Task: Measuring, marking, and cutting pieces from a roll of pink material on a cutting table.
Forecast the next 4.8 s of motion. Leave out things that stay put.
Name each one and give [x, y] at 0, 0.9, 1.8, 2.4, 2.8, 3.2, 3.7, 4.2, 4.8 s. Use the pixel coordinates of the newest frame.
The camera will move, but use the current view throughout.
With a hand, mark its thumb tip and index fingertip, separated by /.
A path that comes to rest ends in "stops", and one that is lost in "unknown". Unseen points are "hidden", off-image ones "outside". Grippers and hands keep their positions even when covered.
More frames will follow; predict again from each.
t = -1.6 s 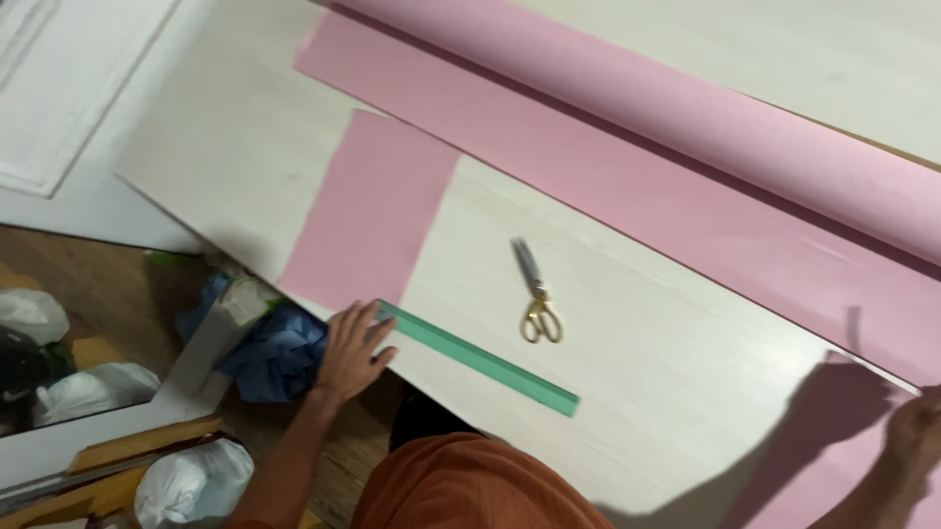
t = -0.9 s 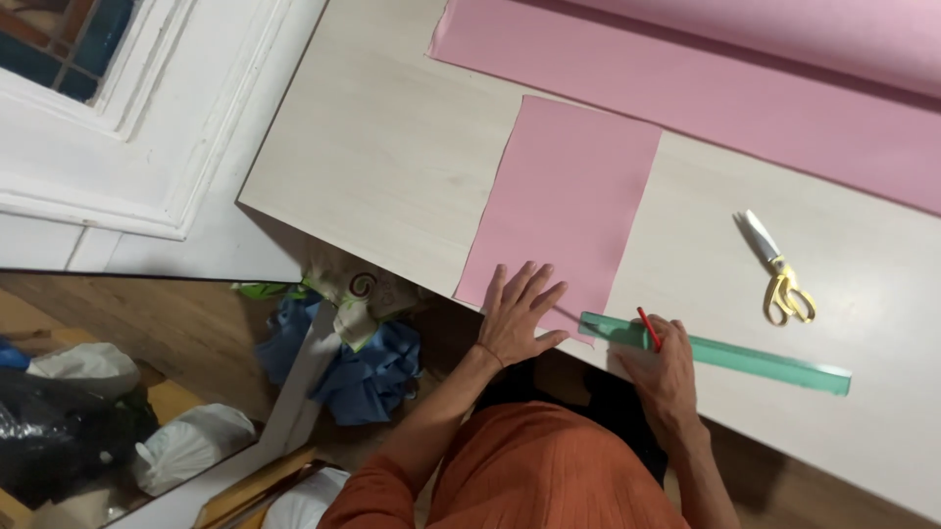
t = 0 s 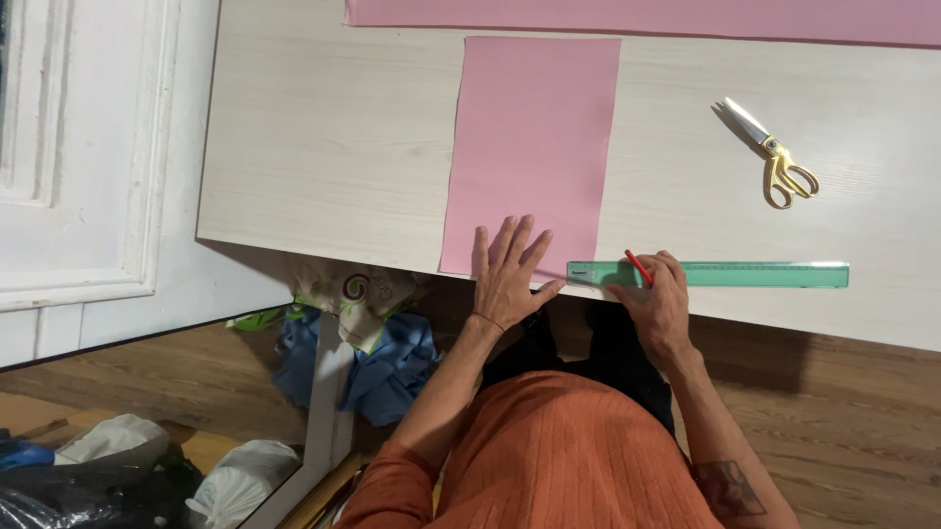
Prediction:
green plastic ruler: [707, 273] [695, 292] [672, 287] [672, 287] [673, 285] [675, 286] [669, 285] stops
red pencil: [640, 267] [679, 279] [649, 275] [650, 277] [652, 273] [675, 229] [585, 256] stops
left hand: [564, 284]/[549, 234] [572, 316]/[571, 287] [570, 313]/[568, 285] [570, 314]/[570, 285] [569, 313]/[570, 284] [566, 311]/[570, 284] [559, 308]/[561, 289] stops
right hand: [614, 290]/[633, 260] [643, 300]/[663, 271] [617, 295]/[638, 268] [618, 293]/[640, 267] [619, 292]/[638, 267] [647, 249]/[636, 262] [554, 259]/[569, 256] stops

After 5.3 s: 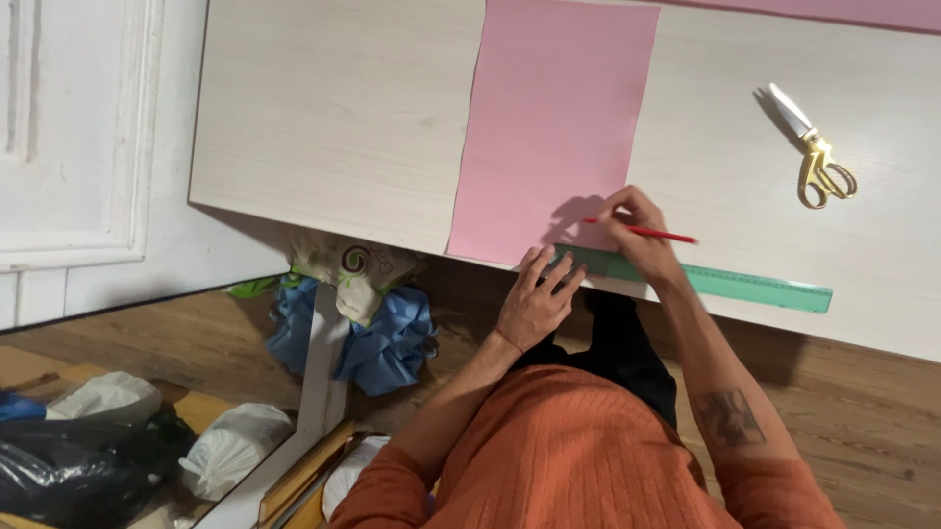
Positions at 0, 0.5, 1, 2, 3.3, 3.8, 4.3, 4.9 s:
green plastic ruler: [691, 279] [698, 257] [682, 113] [677, 92] [678, 78] stops
red pencil: [643, 231] [696, 295] [680, 135] [657, 131] [681, 123] [608, 33] [603, 30] [600, 35]
small rectangular pink sheet: [553, 138] [553, 131] [515, 134] [496, 135] [563, 171] stops
left hand: [570, 296]/[580, 271] [574, 293]/[586, 270] [533, 283]/[530, 255] [558, 153]/[558, 75] stops
right hand: [605, 222]/[609, 222] [661, 273]/[674, 242] [650, 123]/[662, 99] [645, 100]/[656, 68] [670, 68]/[674, 48] [564, 35]/[581, 32] [559, 31]/[575, 31] [557, 37]/[574, 36]

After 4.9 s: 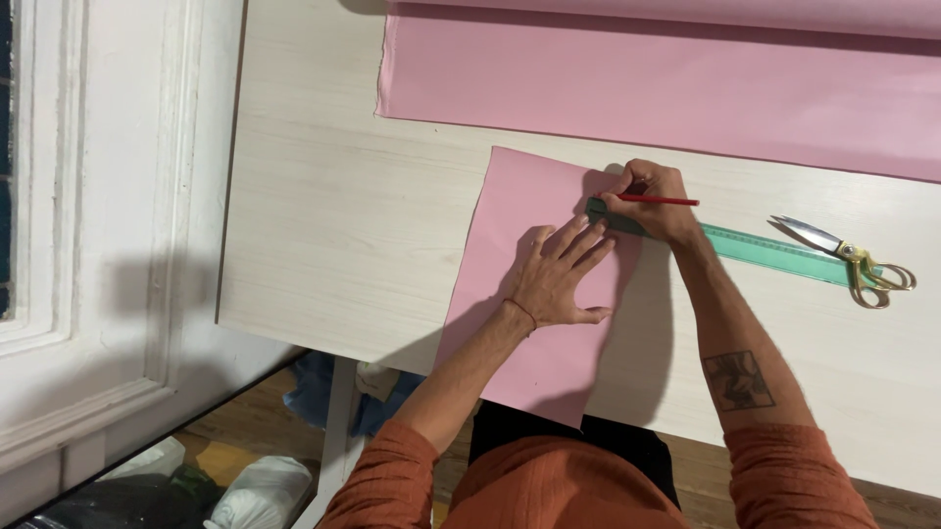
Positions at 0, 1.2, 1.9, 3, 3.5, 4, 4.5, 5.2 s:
green plastic ruler: [732, 244] [645, 329] [634, 332] [645, 336] [644, 337] [644, 336] [647, 342] [645, 347]
red pencil: [650, 198] [658, 288] [685, 326] [794, 315] [715, 256] [726, 251] [713, 253] [685, 243]
left hand: [610, 316]/[609, 240] [623, 298]/[617, 248] [631, 361]/[636, 264] stops
right hand: [605, 196]/[622, 197] [636, 321]/[653, 297] [684, 365]/[693, 310] [801, 293]/[740, 294] [704, 248]/[705, 244] [716, 242]/[720, 240] [701, 246]/[704, 242] [678, 237]/[680, 235]

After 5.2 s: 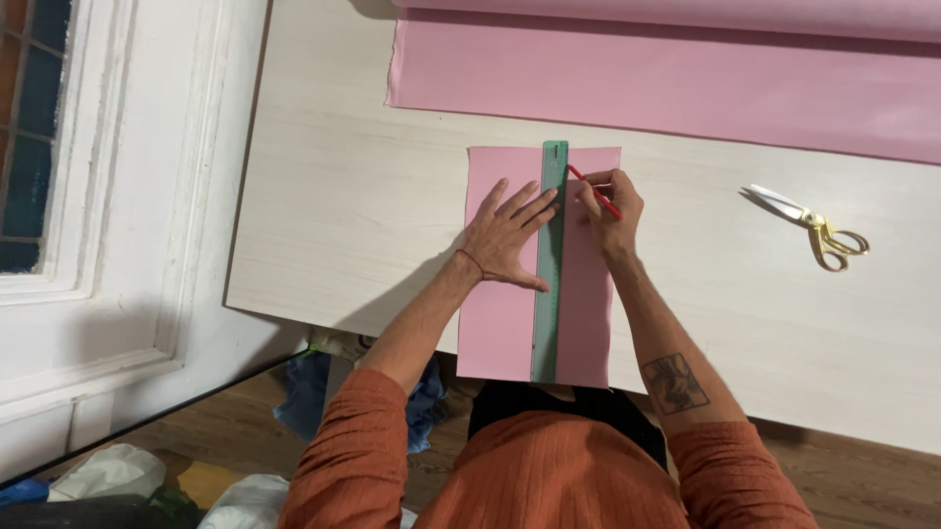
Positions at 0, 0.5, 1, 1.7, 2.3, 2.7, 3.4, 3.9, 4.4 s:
green plastic ruler: [550, 263] [545, 261] [551, 260] [558, 259] [501, 238] [420, 222] [418, 257] stops
red pencil: [595, 193] [591, 176] [595, 229] [627, 367] [626, 362] [640, 359] [741, 337] [744, 357] [744, 357]
left hand: [549, 294]/[552, 206] [546, 294]/[551, 204] [549, 294]/[550, 204] [550, 291]/[559, 204] [502, 278]/[498, 205] [422, 255]/[415, 196] [507, 311]/[524, 247] [543, 319]/[545, 297] [534, 382]/[532, 360]
right hand: [586, 182]/[589, 181] [587, 168]/[589, 166] [585, 220]/[588, 216] [614, 371]/[596, 337] [610, 359]/[597, 330] [616, 363]/[600, 326] [716, 313]/[715, 300] [833, 272]/[827, 254] [809, 252]/[831, 241]

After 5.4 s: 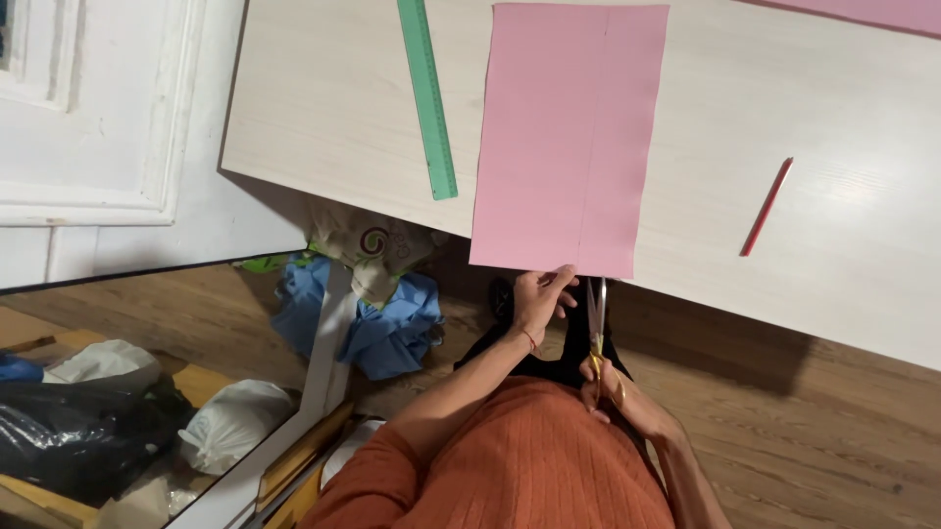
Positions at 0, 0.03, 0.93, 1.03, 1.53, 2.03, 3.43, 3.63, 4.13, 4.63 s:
gold-handled scissors: [595, 347] [593, 345] [579, 313] [579, 312] [579, 309] [578, 303] [586, 290] [587, 290] [586, 283] [582, 277]
small rectangular pink sheet: [566, 141] [568, 140] [571, 144] [570, 143] [568, 143] [565, 143] [572, 155] [574, 154] [572, 156] [566, 161]
left hand: [570, 269]/[573, 269] [571, 270]/[573, 270] [571, 270]/[572, 276] [571, 269]/[572, 275] [572, 269]/[572, 275] [572, 271]/[568, 281] [575, 282]/[569, 279] [576, 283]/[570, 282] [573, 288]/[567, 280] [576, 289]/[564, 289]
right hand: [608, 360]/[595, 385] [605, 359]/[591, 384] [572, 334]/[568, 351] [571, 334]/[567, 350] [568, 336]/[570, 354] [570, 329]/[566, 346] [577, 314]/[570, 332] [577, 314]/[570, 330] [577, 308]/[573, 326] [576, 300]/[565, 313]

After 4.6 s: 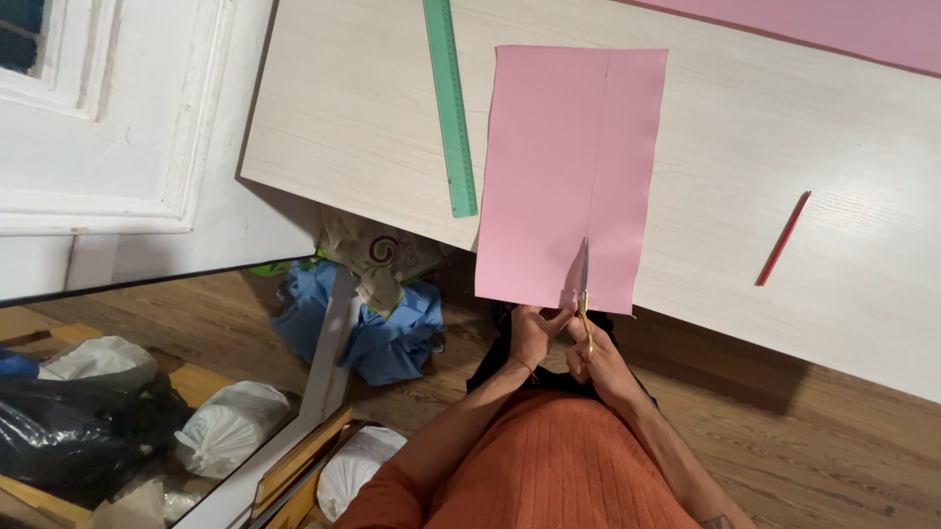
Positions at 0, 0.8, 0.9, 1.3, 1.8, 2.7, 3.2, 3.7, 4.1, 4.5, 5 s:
gold-handled scissors: [584, 300] [580, 279] [579, 280] [575, 274] [573, 266] [573, 254] [577, 256] [579, 249] [579, 240] [579, 234] [576, 221]
small rectangular pink sheet: [569, 178] [562, 173] [561, 175] [554, 172] [552, 174] [544, 175] [551, 179] [558, 168] [564, 170] [561, 168] [553, 173]
left hand: [573, 306]/[560, 305] [570, 303]/[558, 295] [570, 303]/[559, 294] [567, 301]/[557, 291] [565, 300]/[550, 287] [565, 337]/[552, 331] [585, 316]/[582, 273] [580, 311]/[587, 264] [583, 326]/[581, 278] [584, 326]/[582, 276] [580, 333]/[575, 281]
right hand: [575, 319]/[562, 331] [579, 297]/[560, 318] [577, 295]/[562, 318] [574, 289]/[563, 314] [569, 283]/[562, 306] [579, 263]/[561, 288] [582, 262]/[564, 288] [577, 261]/[571, 290] [577, 252]/[574, 282] [576, 247]/[569, 275] [572, 232]/[553, 254]

